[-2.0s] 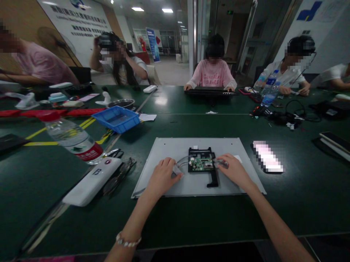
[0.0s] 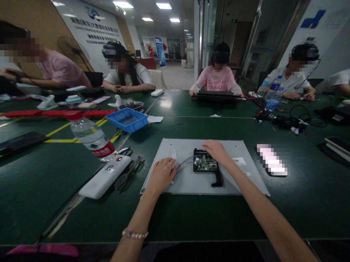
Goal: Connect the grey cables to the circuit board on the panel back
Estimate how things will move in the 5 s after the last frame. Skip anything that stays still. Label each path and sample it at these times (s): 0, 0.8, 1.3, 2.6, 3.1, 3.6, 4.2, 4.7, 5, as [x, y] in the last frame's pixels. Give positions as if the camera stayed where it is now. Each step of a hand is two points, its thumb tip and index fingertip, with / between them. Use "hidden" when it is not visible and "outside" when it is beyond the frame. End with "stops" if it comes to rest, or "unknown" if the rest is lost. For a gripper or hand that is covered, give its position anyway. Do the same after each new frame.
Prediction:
small white tape square: hidden [223, 143] [222, 143] hidden hidden hidden hidden [201, 147] [201, 147]
left hand: [177, 166]/[178, 163] [187, 138]/[186, 131] [206, 162]/[200, 143] [207, 169]/[197, 146] [207, 169]/[198, 147] [207, 169]/[199, 147] [209, 172]/[210, 150] [213, 174]/[217, 162] [213, 174]/[217, 162]
right hand: [206, 147]/[201, 146] [231, 145]/[225, 143] [224, 147]/[223, 141] [206, 145]/[203, 145] [203, 149]/[199, 150] [203, 150]/[198, 149] [236, 158]/[231, 153] [237, 161]/[233, 157] [237, 162]/[236, 159]

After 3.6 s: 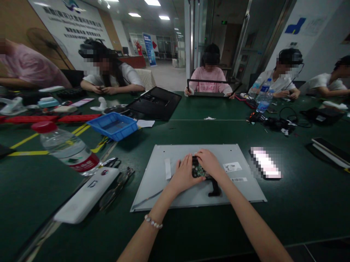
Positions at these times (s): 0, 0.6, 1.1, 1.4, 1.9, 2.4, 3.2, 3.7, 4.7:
long white tape strip: [168, 168] [168, 168] [168, 168] [168, 168] [168, 168] [168, 168] [172, 164] [174, 162] [175, 167]
left hand: [204, 178]/[194, 154] [207, 182]/[206, 158] [211, 184]/[215, 170] [211, 184]/[215, 171] [211, 184]/[215, 171] [210, 183]/[218, 173] [187, 160]/[189, 151] [167, 157]/[167, 159] [180, 177]/[181, 172]
right hand: [199, 157]/[194, 157] [233, 164]/[228, 158] [234, 167]/[230, 163] [234, 169]/[233, 165] [233, 167]/[230, 167] [219, 171]/[216, 173] [221, 169]/[219, 170] [224, 166]/[219, 167] [228, 164]/[223, 163]

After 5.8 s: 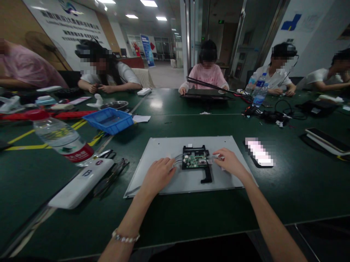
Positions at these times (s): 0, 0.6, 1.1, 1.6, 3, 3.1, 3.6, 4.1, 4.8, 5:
small white tape square: [190, 146] [190, 146] [190, 146] hidden [213, 143] [213, 143] [212, 143] [212, 143] hidden hidden
left hand: [175, 168]/[176, 164] [169, 167]/[170, 168] [164, 163]/[165, 165] [167, 162]/[167, 163] [192, 163]/[187, 143] [190, 167]/[186, 145] [190, 169]/[187, 146] [189, 169]/[186, 146] stops
right hand: [215, 160]/[212, 156] [224, 156]/[223, 157] [200, 149]/[197, 144] [197, 144]/[193, 145] [216, 145]/[213, 141] [215, 146]/[213, 141] [214, 147]/[211, 146] [215, 146]/[211, 145] [198, 149]/[195, 149] [198, 147]/[195, 147]

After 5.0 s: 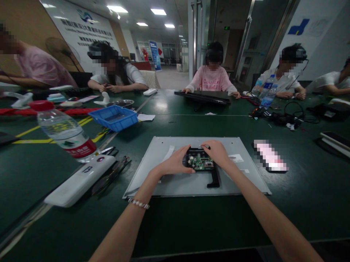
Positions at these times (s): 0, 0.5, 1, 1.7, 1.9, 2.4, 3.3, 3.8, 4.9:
right hand: [203, 146]/[200, 146] [198, 147]/[194, 147] [196, 149]/[193, 149] [200, 146]/[196, 145] [214, 147]/[208, 145] [221, 158]/[218, 151] [233, 159]/[230, 154] [235, 159]/[229, 158] [218, 162]/[216, 161]

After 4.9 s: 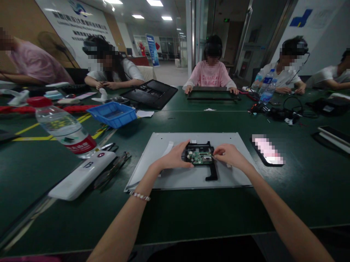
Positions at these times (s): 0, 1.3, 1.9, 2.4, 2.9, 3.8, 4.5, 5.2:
long white tape strip: [169, 148] [167, 151] [169, 146] [173, 159] [175, 163] [174, 161] [174, 157] [170, 155]
left hand: [192, 166]/[190, 140] [172, 141]/[173, 134] [165, 136]/[166, 136] [172, 149]/[171, 146] [177, 165]/[175, 157] [178, 146]/[176, 146] [172, 151]/[172, 152] [187, 146]/[185, 137]
right hand: [216, 157]/[214, 156] [219, 153]/[216, 154] [218, 153]/[215, 155] [217, 151]/[213, 152] [202, 160]/[198, 160] [222, 146]/[217, 144] [220, 156]/[219, 157] [220, 148]/[217, 145]

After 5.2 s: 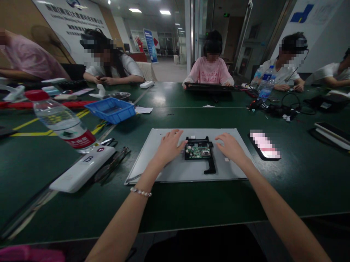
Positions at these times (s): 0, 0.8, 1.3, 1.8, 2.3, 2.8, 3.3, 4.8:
small white tape square: [192, 137] hidden hidden [219, 137] [220, 137] [219, 137] hidden [192, 137]
left hand: [185, 141]/[183, 132] [197, 150]/[191, 135] [197, 150]/[190, 135] [197, 148]/[189, 134] [194, 144]/[193, 127] [195, 155]/[190, 131] [192, 156]/[189, 133] [193, 156]/[190, 136]
right hand: [218, 143]/[215, 140] [193, 138]/[192, 139] [199, 134]/[196, 135] [221, 137]/[217, 138] [224, 135]/[220, 137] [221, 140]/[219, 137] [221, 136]/[216, 135] [226, 147]/[223, 143]

